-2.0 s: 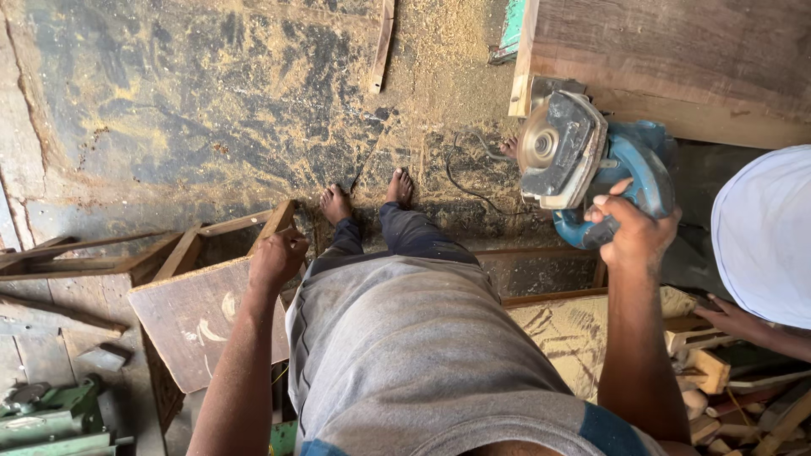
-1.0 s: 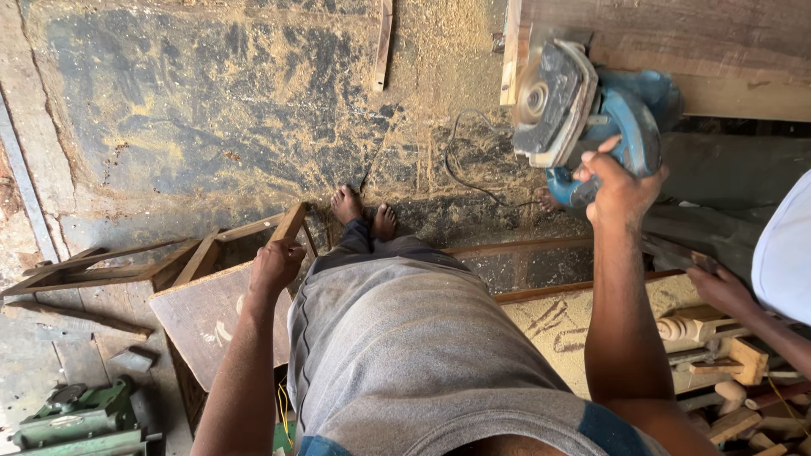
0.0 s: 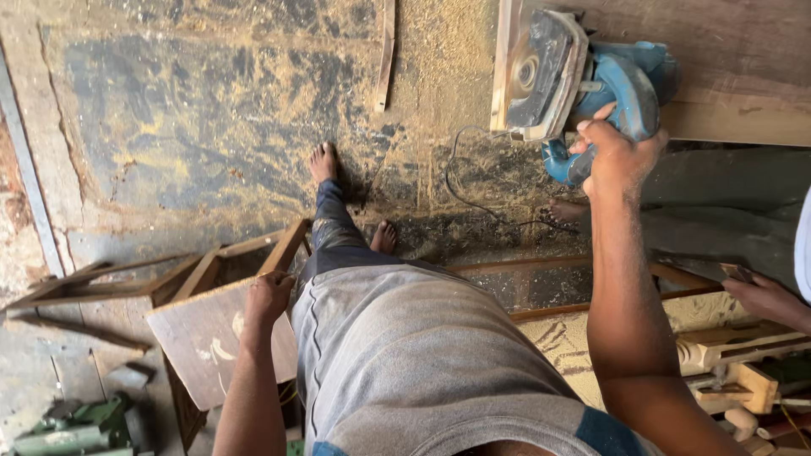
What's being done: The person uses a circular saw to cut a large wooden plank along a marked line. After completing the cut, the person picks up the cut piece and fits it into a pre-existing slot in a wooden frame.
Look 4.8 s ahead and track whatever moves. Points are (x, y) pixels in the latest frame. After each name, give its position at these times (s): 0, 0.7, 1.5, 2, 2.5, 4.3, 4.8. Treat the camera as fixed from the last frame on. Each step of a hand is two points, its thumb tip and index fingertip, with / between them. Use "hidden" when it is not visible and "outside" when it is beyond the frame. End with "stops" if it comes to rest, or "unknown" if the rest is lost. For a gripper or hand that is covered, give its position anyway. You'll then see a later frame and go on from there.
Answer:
blue circular saw: (585, 89) (601, 74) (618, 44) (639, 14) (643, 1) outside outside
left hand: (291, 276)/(288, 275) (289, 268)/(286, 270) (288, 265)/(288, 266) (289, 269)/(285, 272) (288, 275)/(285, 277) (538, 196)/(521, 214) (544, 212)/(526, 226)
right hand: (589, 120)/(600, 115) (607, 103)/(619, 99) (629, 66)/(657, 57) (649, 36)/(703, 25) (658, 10)/outside outside unknown

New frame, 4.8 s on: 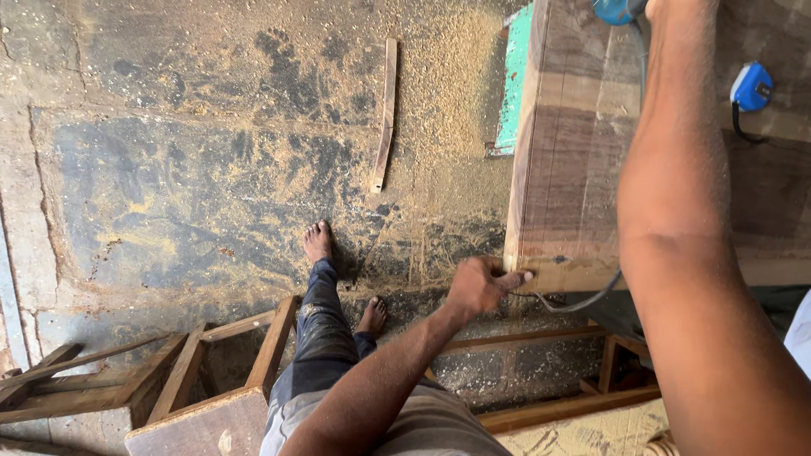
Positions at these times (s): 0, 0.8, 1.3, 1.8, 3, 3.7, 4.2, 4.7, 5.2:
blue circular saw: (618, 51) (700, 93) (499, 238) (500, 223) (390, 263) (447, 222) (529, 219) (559, 201) (563, 184)
left hand: (526, 274)/(510, 286) (370, 307)/(382, 300) (263, 352)/(261, 358) (267, 355)/(264, 366) (315, 383)/(282, 346) (330, 357)/(300, 323) (324, 356)/(292, 320) (314, 359)/(280, 327) (310, 362)/(279, 333)

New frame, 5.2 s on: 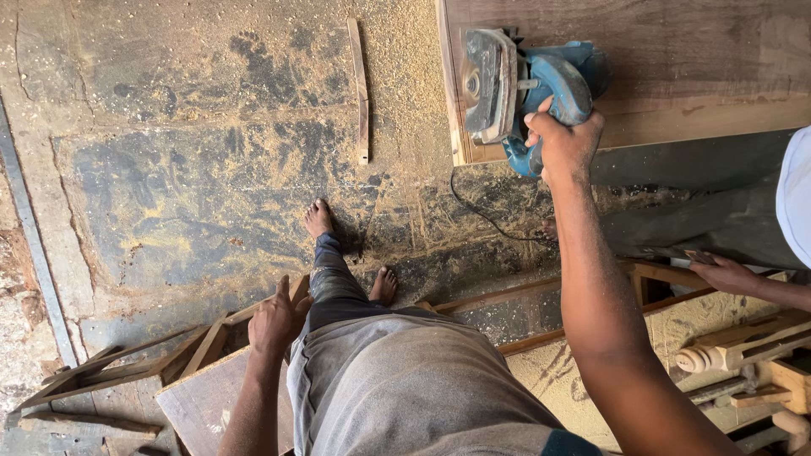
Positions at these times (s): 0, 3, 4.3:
blue circular saw: (530, 91) outside (572, 147)
left hand: (311, 300)/(282, 276) (281, 350)/(256, 335) (310, 314)/(295, 306)
right hand: (532, 115)/(540, 114) (693, 13)/(703, 4) (569, 173)/(582, 170)

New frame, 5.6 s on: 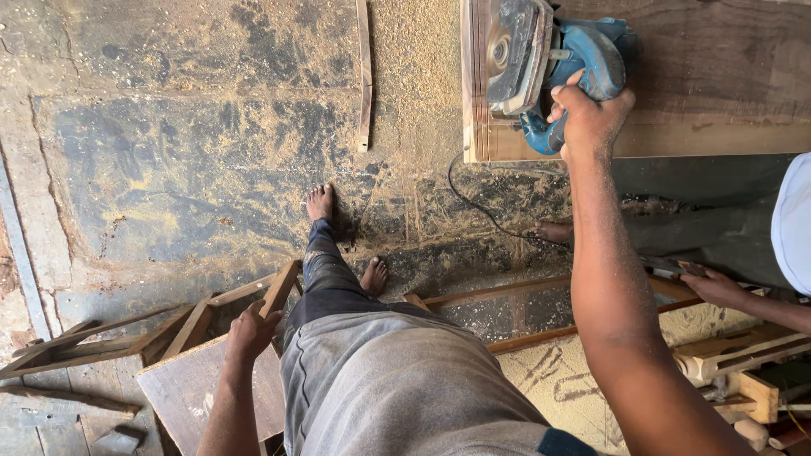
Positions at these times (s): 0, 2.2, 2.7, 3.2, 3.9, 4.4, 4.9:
blue circular saw: (558, 66) hidden hidden outside (555, 147) (571, 143) (590, 142)
left hand: (279, 313)/(259, 301) (269, 317)/(247, 310) (267, 330)/(243, 322) (263, 319)/(245, 311) (297, 296)/(283, 286) (304, 297)/(290, 282) (308, 297)/(294, 285)

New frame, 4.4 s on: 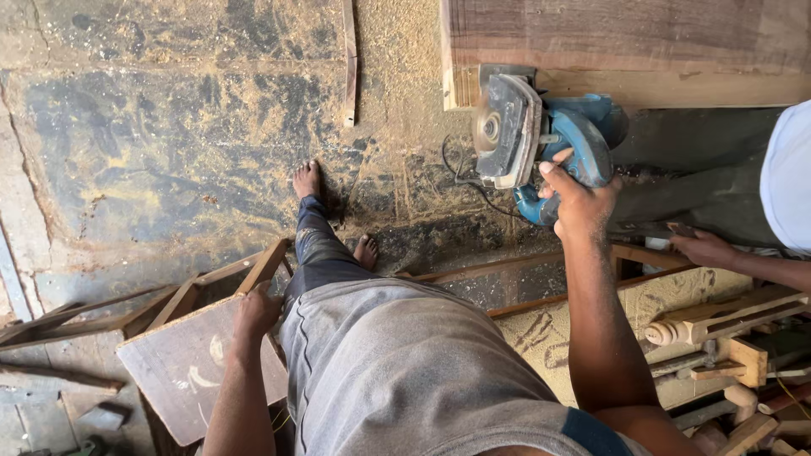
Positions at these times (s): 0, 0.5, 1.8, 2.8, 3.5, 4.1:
blue circular saw: (547, 139) (566, 138) (565, 123) (567, 73) (577, 12) outside
right hand: (546, 167)/(560, 161) (570, 172)/(588, 165) (564, 158)/(577, 153) (573, 96)/(584, 92) (582, 27)/(592, 25) outside

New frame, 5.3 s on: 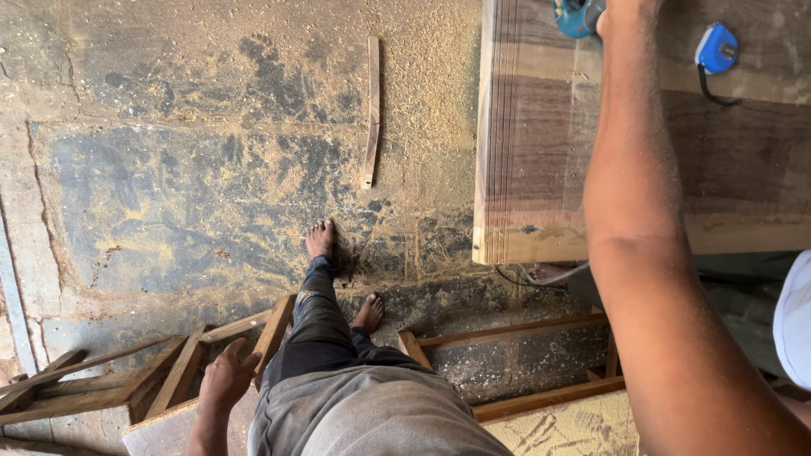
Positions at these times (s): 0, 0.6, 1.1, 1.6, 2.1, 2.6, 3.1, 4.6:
blue circular saw: hidden hidden (682, 41) (601, 267) (593, 262) (577, 266) (582, 269) (593, 263)
left hand: (257, 351)/(239, 341) (256, 361)/(235, 349) (248, 364)/(230, 354) (281, 339)/(265, 323) (274, 377)/(259, 364) (273, 375)/(267, 370) (277, 379)/(262, 364) (283, 370)/(266, 356)

